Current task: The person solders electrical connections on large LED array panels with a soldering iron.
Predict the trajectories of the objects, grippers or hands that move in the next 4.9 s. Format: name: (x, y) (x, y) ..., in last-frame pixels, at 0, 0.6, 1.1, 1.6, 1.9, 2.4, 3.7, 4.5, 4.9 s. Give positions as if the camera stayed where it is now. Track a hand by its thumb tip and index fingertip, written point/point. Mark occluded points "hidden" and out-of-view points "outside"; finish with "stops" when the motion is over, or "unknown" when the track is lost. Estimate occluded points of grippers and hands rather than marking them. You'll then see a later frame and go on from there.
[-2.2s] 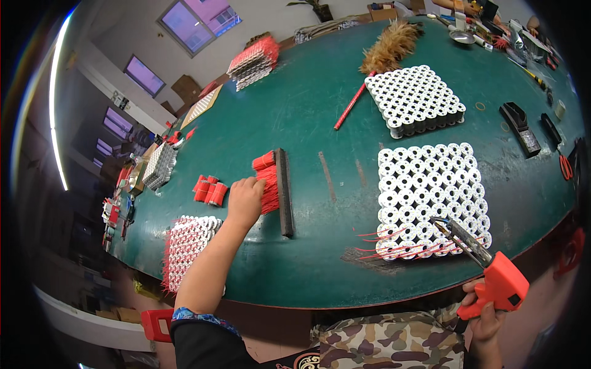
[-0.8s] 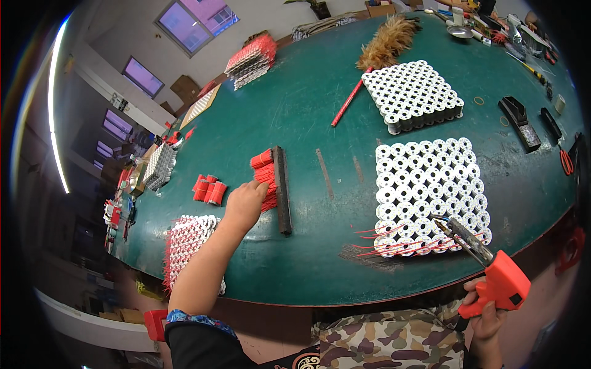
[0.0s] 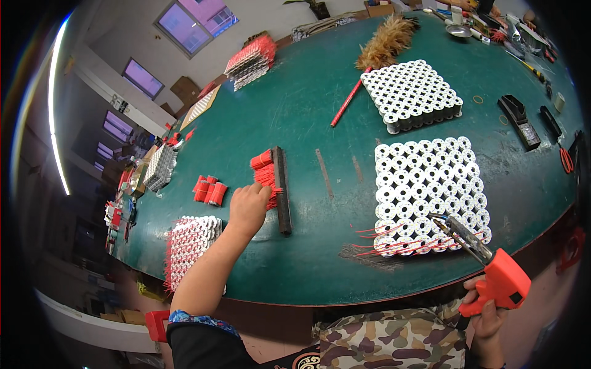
red soldering gun: (498, 270) (495, 272) (494, 275) (487, 270) (472, 280) (465, 284) (477, 276) (477, 279) (481, 284)
bunch of thin red wires: (275, 190) (293, 191) (310, 191) (403, 235) (405, 237) (404, 235) (414, 229) stops
left hand: (262, 197)/(265, 196) (293, 186)/(291, 185) (298, 196)/(298, 196) (386, 242)/(395, 229) (388, 246)/(398, 234) (389, 246)/(398, 234) (399, 241)/(405, 229) (397, 241)/(407, 230) (398, 237)/(410, 227)
right hand: (489, 303)/(482, 278) (487, 306)/(480, 277) (480, 308)/(477, 283) (473, 305)/(476, 270) (461, 306)/(461, 290) (453, 313)/(461, 289) (465, 300)/(470, 284) (462, 304)/(472, 277) (466, 311)/(476, 287)

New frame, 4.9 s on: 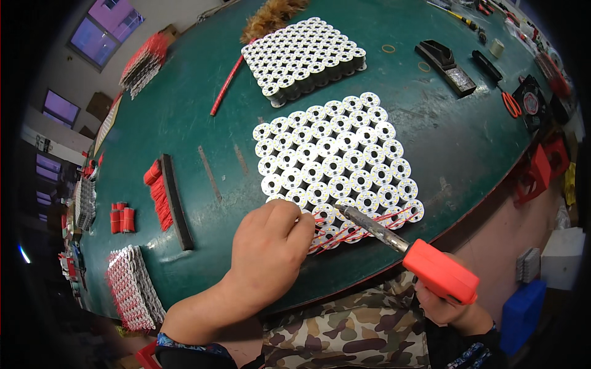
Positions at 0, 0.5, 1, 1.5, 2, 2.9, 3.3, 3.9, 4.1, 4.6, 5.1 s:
red soldering gun: (426, 263) (417, 267) (415, 268) (442, 262) (425, 259) (438, 259) (424, 258) (442, 256) (437, 260) (430, 265) (426, 267)
bunch of thin red wires: (319, 220) (326, 223) (325, 222) (325, 223) (336, 214) (336, 211) (335, 213) (336, 212) (334, 213) (343, 214) (342, 215)
left hand: (300, 234)/(310, 220) (308, 238)/(317, 225) (309, 239)/(316, 226) (311, 238)/(317, 224) (322, 228)/(326, 215) (316, 228)/(328, 216) (313, 228)/(327, 216) (313, 229)/(327, 217) (311, 230)/(327, 216) (326, 232)/(336, 220) (324, 232)/(336, 219)
right hand: (414, 295)/(420, 269) (413, 290)/(420, 268) (409, 294)/(412, 269) (428, 290)/(429, 274) (421, 282)/(420, 268) (424, 291)/(432, 263) (415, 286)/(425, 254) (424, 289)/(427, 269) (425, 289)/(429, 270) (428, 283)/(428, 273) (422, 294)/(434, 257)

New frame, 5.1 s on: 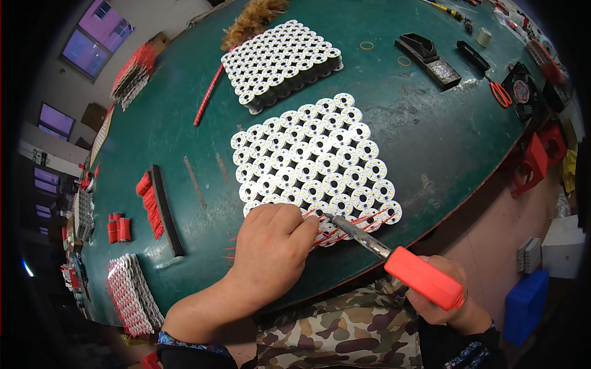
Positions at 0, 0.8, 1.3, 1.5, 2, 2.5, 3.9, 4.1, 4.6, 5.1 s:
red soldering gun: (409, 268) (425, 258) (422, 255) (419, 256) (421, 259) (416, 262) (435, 253) (439, 253) (436, 254) (430, 258)
bunch of thin red wires: (319, 219) (318, 219) (329, 208) (330, 207) (331, 206) (332, 205) (332, 204) (324, 205) (332, 212) (337, 212)
left hand: (302, 235)/(313, 222) (299, 235)/(311, 223) (312, 223)/(324, 213) (311, 225)/(325, 213) (309, 226)/(323, 211) (309, 226)/(324, 211) (316, 226)/(318, 217) (302, 218)/(318, 206) (319, 220)/(325, 214) (322, 227)/(332, 217)
right hand: (408, 296)/(415, 259) (418, 285)/(420, 270) (415, 281)/(418, 264) (419, 276)/(417, 265) (420, 279)/(417, 268) (418, 283)/(415, 270) (420, 281)/(424, 265) (424, 280)/(430, 264) (424, 285)/(429, 264) (419, 286)/(432, 258)

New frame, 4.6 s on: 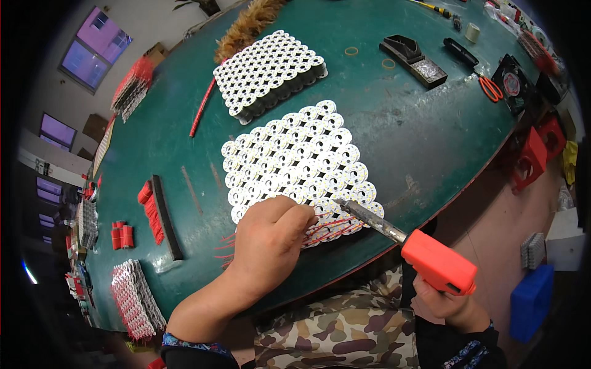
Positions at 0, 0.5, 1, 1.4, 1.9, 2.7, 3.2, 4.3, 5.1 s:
red soldering gun: (424, 254) (418, 258) (411, 260) (413, 260) (415, 259) (455, 230) (450, 233) (454, 233) (458, 233)
bunch of thin red wires: (319, 215) (324, 215) (324, 213) (324, 213) (325, 212) (267, 228) stops
left hand: (305, 222)/(309, 216) (309, 230)/(317, 220) (311, 226)/(317, 218) (311, 226)/(317, 219) (312, 225)/(319, 217) (163, 233)/(159, 222) (160, 236)/(158, 225) (153, 238)/(154, 236) (158, 235)/(161, 229)
right hand: (413, 285)/(417, 264) (408, 287)/(419, 258) (411, 280)/(409, 269) (408, 283)/(412, 257) (406, 284)/(415, 257) (444, 263)/(446, 236) (437, 271)/(436, 244) (442, 269)/(443, 244) (445, 266)/(448, 240)

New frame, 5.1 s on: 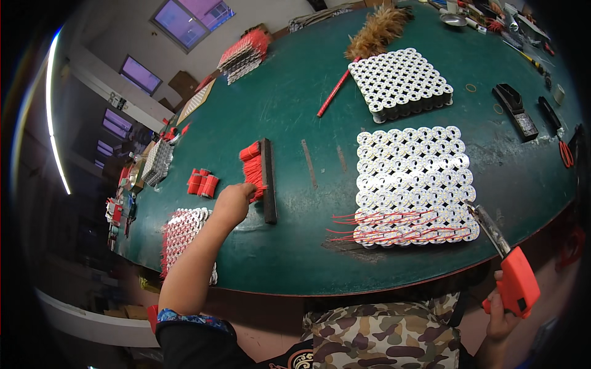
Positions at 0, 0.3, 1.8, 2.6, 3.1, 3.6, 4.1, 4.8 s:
red soldering gun: (516, 270) (516, 272) (518, 260) (491, 274) (489, 276) (497, 276) (497, 280) (492, 281)
bunch of thin red wires: (259, 188) (263, 185) (426, 203) (442, 218) (442, 217) (442, 218) (447, 223) (445, 224)
left hand: (248, 194)/(253, 190) (247, 192)/(252, 188) (405, 202)/(418, 194) (423, 231)/(433, 219) (423, 232)/(431, 221) (422, 231)/(431, 221) (428, 234)/(439, 222) (425, 235)/(436, 224)
right hand: (498, 298)/(508, 275) (496, 300)/(505, 277) (505, 293)/(512, 260) (477, 298)/(494, 273) (484, 294)/(486, 283) (482, 301)/(494, 279) (480, 304)/(499, 278) (486, 298)/(488, 287)

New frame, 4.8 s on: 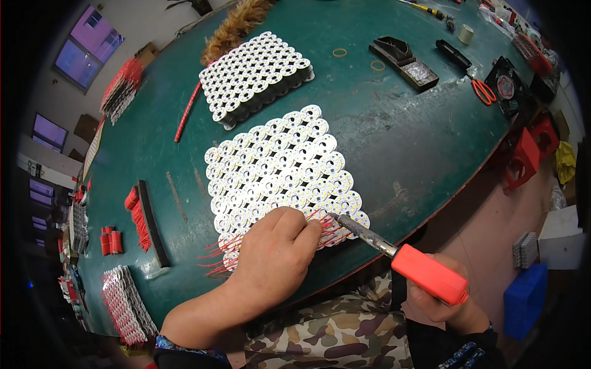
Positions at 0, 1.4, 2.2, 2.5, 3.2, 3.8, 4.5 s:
red soldering gun: (415, 266) (421, 256) (435, 253) (438, 256) (428, 261) (437, 257) (361, 263)
bunch of thin red wires: (326, 223) (338, 211) (338, 212) (346, 214) (346, 214) (341, 214) (220, 226)
left hand: (305, 242)/(314, 228) (318, 233)/(324, 219) (320, 230)/(323, 219) (326, 234)/(333, 218) (327, 233)/(331, 225) (323, 232)/(333, 220) (208, 239)/(211, 230)
right hand: (414, 285)/(411, 274) (421, 275)/(418, 264) (423, 284)/(430, 258) (425, 288)/(433, 263) (428, 281)/(426, 273) (428, 283)/(431, 266) (349, 295)/(345, 279)

